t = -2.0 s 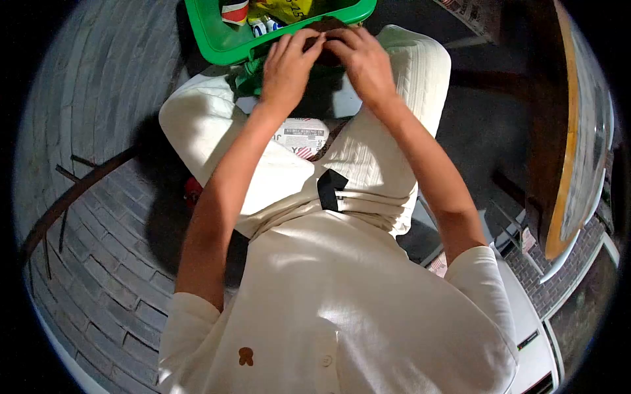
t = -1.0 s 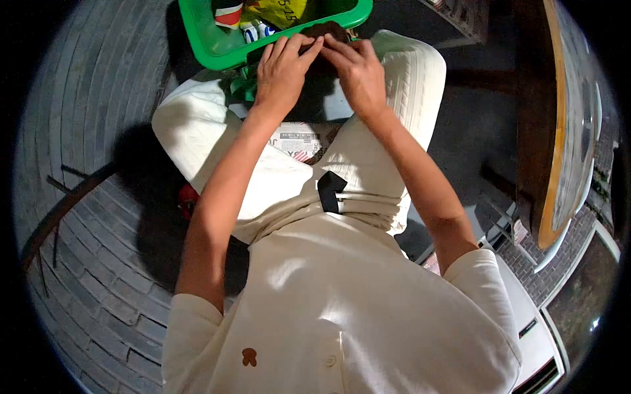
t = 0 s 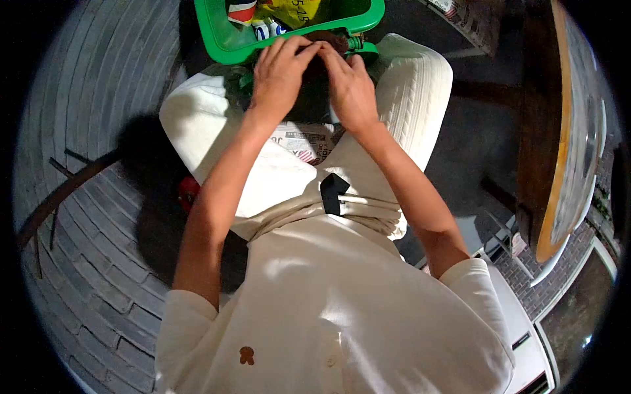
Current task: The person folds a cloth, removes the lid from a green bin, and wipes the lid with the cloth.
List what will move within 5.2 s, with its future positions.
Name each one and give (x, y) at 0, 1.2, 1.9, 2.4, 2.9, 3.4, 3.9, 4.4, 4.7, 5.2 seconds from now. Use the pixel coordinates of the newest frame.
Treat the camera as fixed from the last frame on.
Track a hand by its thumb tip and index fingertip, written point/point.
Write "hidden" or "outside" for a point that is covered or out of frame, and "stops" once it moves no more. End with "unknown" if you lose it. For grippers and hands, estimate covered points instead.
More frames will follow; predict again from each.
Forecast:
dark brown cloth: (320, 51) (330, 51) (334, 48) (341, 52) (331, 61) (342, 56) (331, 61) (313, 60) (302, 60) (294, 56)
left hand: (303, 60)/(319, 43) (305, 59)/(329, 38) (316, 50)/(325, 35) (326, 52)/(335, 38) (316, 54)/(327, 40) (328, 56)/(337, 43) (309, 61)/(325, 44) (295, 61)/(304, 47) (286, 63)/(293, 50) (277, 65)/(285, 51)
right hand: (337, 77)/(323, 49) (349, 79)/(342, 48) (338, 53)/(338, 30) (354, 67)/(345, 21) (348, 74)/(335, 27) (358, 71)/(343, 26) (348, 75)/(334, 28) (331, 79)/(310, 32) (321, 72)/(300, 27) (314, 75)/(289, 30)

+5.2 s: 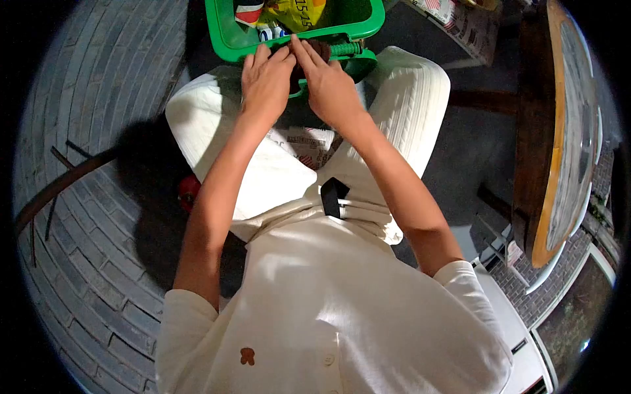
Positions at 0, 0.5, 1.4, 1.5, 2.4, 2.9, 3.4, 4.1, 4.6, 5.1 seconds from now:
left hand: (284, 69)/(292, 57) (271, 76)/(282, 60) (281, 77)/(293, 56) (282, 74)/(293, 55) (295, 58)/(298, 49) (293, 56)/(304, 38) (290, 66)/(307, 48) (289, 57)/(301, 45) (294, 61)/(304, 40) (298, 60)/(309, 39)
right hand: (318, 81)/(298, 36) (307, 81)/(284, 38) (321, 98)/(301, 52) (323, 95)/(302, 50) (319, 67)/(300, 22) (325, 69)/(308, 29) (340, 85)/(313, 50) (339, 70)/(317, 34) (320, 63)/(309, 31) (334, 69)/(316, 35)

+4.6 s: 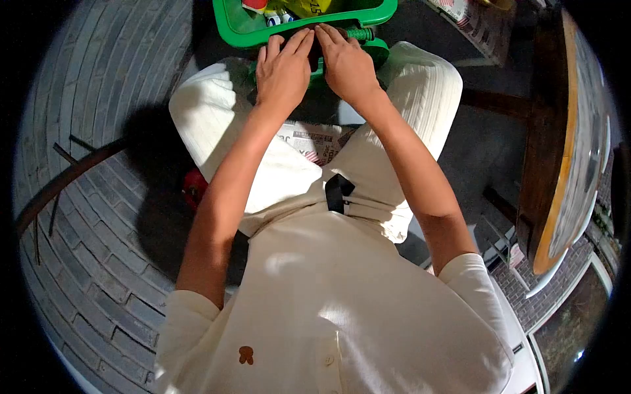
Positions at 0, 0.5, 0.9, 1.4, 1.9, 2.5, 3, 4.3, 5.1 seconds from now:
dark brown cloth: (317, 51) (321, 56) (323, 59) (322, 51) (317, 32) (313, 48) (314, 46) (329, 45) (336, 46)
left hand: (302, 56)/(312, 34) (306, 55)/(318, 33) (305, 61)/(317, 38) (309, 51)/(314, 37) (349, 75)/(363, 69) (332, 326)/(361, 276) (297, 258)/(315, 214) (316, 43)/(324, 24) (327, 39)/(331, 29)
right hand: (328, 58)/(318, 24) (343, 64)/(325, 29) (345, 79)/(331, 42) (349, 81)/(330, 41) (336, 70)/(328, 34) (341, 76)/(329, 33) (342, 78)/(328, 34) (350, 61)/(336, 29) (356, 69)/(343, 31)

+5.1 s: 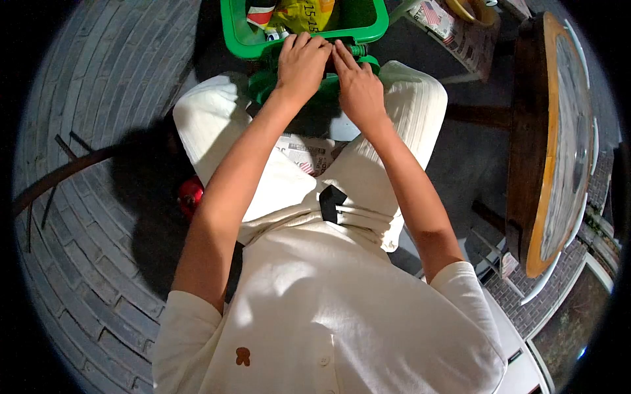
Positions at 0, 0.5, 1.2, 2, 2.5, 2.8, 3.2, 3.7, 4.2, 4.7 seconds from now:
dark brown cloth: (330, 63) (314, 63) (312, 63) (329, 61) (329, 67) stops
right hand: (348, 85)/(338, 49) (340, 78)/(333, 41) (339, 78)/(333, 41) (341, 74)/(333, 41) (350, 90)/(338, 57) (342, 82)/(335, 50) (342, 73)/(332, 43) (344, 80)/(335, 48) stops

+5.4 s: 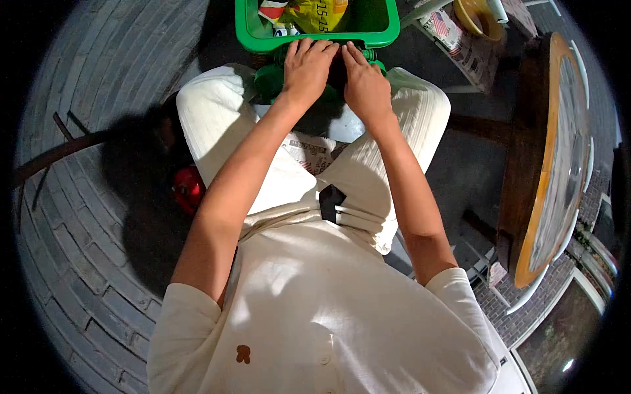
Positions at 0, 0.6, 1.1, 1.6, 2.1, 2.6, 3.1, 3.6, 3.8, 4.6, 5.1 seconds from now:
dark brown cloth: (337, 66) (349, 61) (359, 60) (375, 73) (344, 116) (336, 98) (337, 55) (317, 56) (325, 62) (324, 61) (341, 62)
left hand: (327, 58)/(337, 43) (337, 56)/(343, 46) (348, 54)/(350, 50) (362, 72)/(363, 56) (330, 113)/(323, 102) (314, 98)/(306, 85) (314, 61)/(320, 46) (306, 61)/(313, 46) (308, 61)/(312, 46) (310, 63)/(314, 48) (318, 62)/(321, 46)
right hand: (354, 75)/(344, 46) (363, 70)/(355, 40) (374, 64)/(363, 40) (397, 89)/(392, 71) (377, 97)/(382, 99) (375, 100)/(376, 85) (367, 59)/(359, 45) (326, 62)/(320, 53) (350, 64)/(339, 51) (338, 59)/(337, 54) (365, 56)/(363, 51)

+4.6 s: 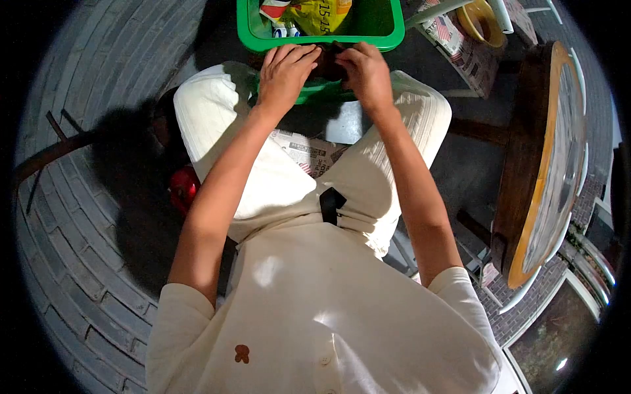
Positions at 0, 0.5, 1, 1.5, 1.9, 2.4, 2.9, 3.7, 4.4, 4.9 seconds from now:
dark brown cloth: (328, 63) (345, 65) (330, 67) (323, 62) (342, 67) (334, 67) (329, 62) (327, 69) (300, 79) (294, 72)
left hand: (315, 65)/(319, 49) (323, 64)/(326, 48) (317, 65)/(320, 50) (314, 66)/(318, 51) (318, 66)/(321, 50) (318, 67)/(321, 52) (321, 68)/(324, 51) (318, 70)/(322, 54) (282, 82)/(292, 73) (280, 68)/(284, 52)
right hand: (343, 62)/(342, 56) (370, 60)/(368, 55) (345, 62)/(343, 58) (337, 59)/(334, 56) (368, 63)/(365, 57) (353, 65)/(348, 58) (339, 63)/(336, 55) (341, 66)/(338, 59) (322, 94)/(318, 86) (313, 82)/(310, 66)

